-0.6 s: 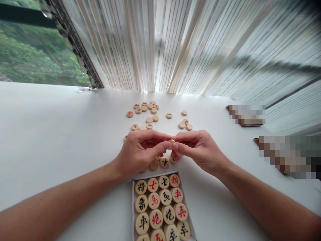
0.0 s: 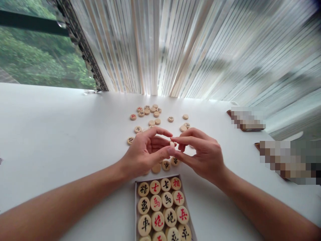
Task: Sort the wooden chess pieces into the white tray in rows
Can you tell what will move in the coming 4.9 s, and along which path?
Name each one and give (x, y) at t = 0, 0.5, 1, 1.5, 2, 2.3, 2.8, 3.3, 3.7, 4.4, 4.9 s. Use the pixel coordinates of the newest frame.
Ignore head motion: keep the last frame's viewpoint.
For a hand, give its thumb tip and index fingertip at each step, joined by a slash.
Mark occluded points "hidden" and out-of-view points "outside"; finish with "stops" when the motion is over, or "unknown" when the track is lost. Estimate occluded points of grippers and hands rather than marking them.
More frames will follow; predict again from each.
round wooden chess piece with red character: (173, 144) (171, 148) (177, 148) (194, 222) (192, 238) (188, 236) (189, 239) stops
bunch of loose wooden chess pieces: (161, 165) (161, 165) (161, 165) (161, 165) (161, 165) (161, 165) (161, 165) (161, 165) (161, 165) (157, 158) (156, 150)
left hand: (179, 151)/(173, 139) (176, 152)/(175, 135) (154, 141)/(159, 131) (157, 147)/(163, 137) (157, 147)/(163, 136) (157, 148)/(163, 136) (157, 148)/(162, 137) (155, 145)/(159, 136) (166, 161)/(158, 172) (158, 172)/(159, 176) (142, 157)/(143, 168)
right hand: (170, 150)/(168, 142) (171, 155)/(167, 146) (176, 155)/(173, 145) (197, 229)/(188, 220) outside/(186, 237) outside/(186, 240) (198, 235)/(191, 226) outside/(178, 182) outside/(176, 177) (168, 165)/(159, 164) (162, 166)/(149, 168)

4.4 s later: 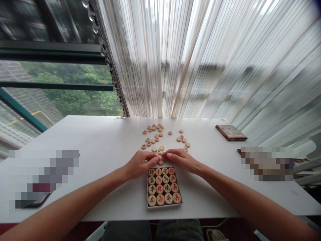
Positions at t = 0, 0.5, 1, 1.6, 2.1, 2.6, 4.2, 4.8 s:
white tray filled with chess pieces: (164, 185) (164, 185) (164, 185) (164, 185) (163, 185) (166, 180) (165, 176) (165, 176)
printed Chinese chess box lid: (231, 133) (231, 133) (231, 133) (231, 133) (231, 133) (231, 133) (228, 131) (201, 142)
bunch of loose wooden chess pieces: (160, 155) (159, 150) stops
left hand: (160, 159)/(161, 165) (151, 151)/(152, 160) (153, 159)/(152, 165) (159, 161)/(160, 160) (149, 163)/(152, 165) (154, 164)/(155, 165) (152, 147)/(153, 148) (159, 152)/(158, 155)
right hand: (165, 154)/(161, 159) (161, 153)/(155, 159) (183, 155)/(176, 157) (198, 198)/(194, 169) (178, 213)/(165, 164) (180, 202)/(168, 161) (221, 134)/(234, 128) (199, 150)/(206, 135)

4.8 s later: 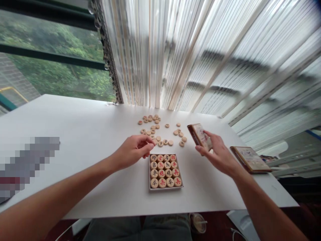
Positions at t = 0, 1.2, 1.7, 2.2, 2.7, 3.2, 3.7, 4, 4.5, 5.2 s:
printed Chinese chess box lid: (200, 137) (170, 168) (168, 168) (168, 171) (167, 171) (166, 171) (163, 170) (161, 156) (163, 161) (166, 158)
left hand: (156, 146)/(155, 149) (162, 151)/(162, 150) (155, 191)/(160, 149) (155, 196)/(164, 154) (158, 195)/(164, 155) (157, 194)/(163, 155) (162, 150)/(161, 151) (157, 138)/(154, 139) (160, 142)/(156, 148) (161, 145)/(158, 142)
right hand: (197, 145)/(204, 131) (178, 193)/(174, 149) (175, 191)/(171, 152) (175, 196)/(170, 155) (174, 193)/(167, 156) (172, 191)/(160, 152) (170, 190)/(161, 152) (165, 141)/(163, 134) (161, 141)/(164, 146) (168, 140)/(167, 142)

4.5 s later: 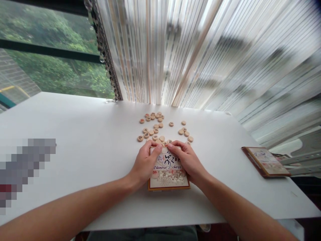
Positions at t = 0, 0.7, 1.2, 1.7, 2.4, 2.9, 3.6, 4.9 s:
printed Chinese chess box lid: (168, 168) (171, 165) (171, 159) (169, 155) (168, 155) (168, 155) (168, 157) (228, 128)
left hand: (164, 144)/(160, 150) (165, 147)/(162, 143) (169, 147)/(158, 135) (170, 146)/(155, 133) (171, 148)/(157, 133) (172, 149)/(157, 134) (163, 141)/(156, 133) (223, 146)/(219, 120)
right hand: (166, 144)/(169, 149) (173, 142)/(172, 144) (173, 144)/(175, 137) (174, 147)/(177, 135) (169, 148)/(172, 138) (170, 148)/(175, 136) (174, 145)/(175, 136) (231, 122)/(227, 117)

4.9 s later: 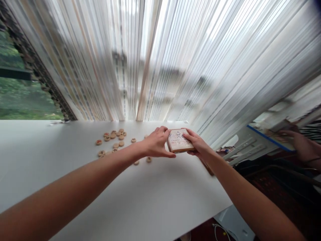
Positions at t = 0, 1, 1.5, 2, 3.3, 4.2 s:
printed Chinese chess box lid: (180, 140) (190, 131) (191, 131) (191, 130) (190, 134) (190, 134)
printed Chinese chess box lid: (208, 166) (208, 166) (208, 166) (208, 166) (203, 161) (119, 223)
left hand: (175, 158)/(172, 134) (189, 140)/(184, 127) (192, 138)/(184, 125) (192, 138)/(184, 124) (134, 235)/(145, 197) outside/(89, 224)
right hand: (181, 134)/(180, 129) (192, 128)/(192, 126) unknown

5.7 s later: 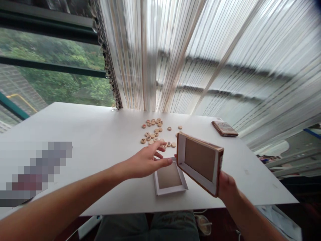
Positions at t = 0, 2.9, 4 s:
printed Chinese chess box lid: (199, 163) (244, 154) (248, 154)
left hand: (172, 161)/(168, 146) (158, 159)/(156, 155) (147, 125)/(147, 127)
right hand: (218, 174)/(184, 148) (231, 154)/(241, 145) (171, 125)/(169, 126)

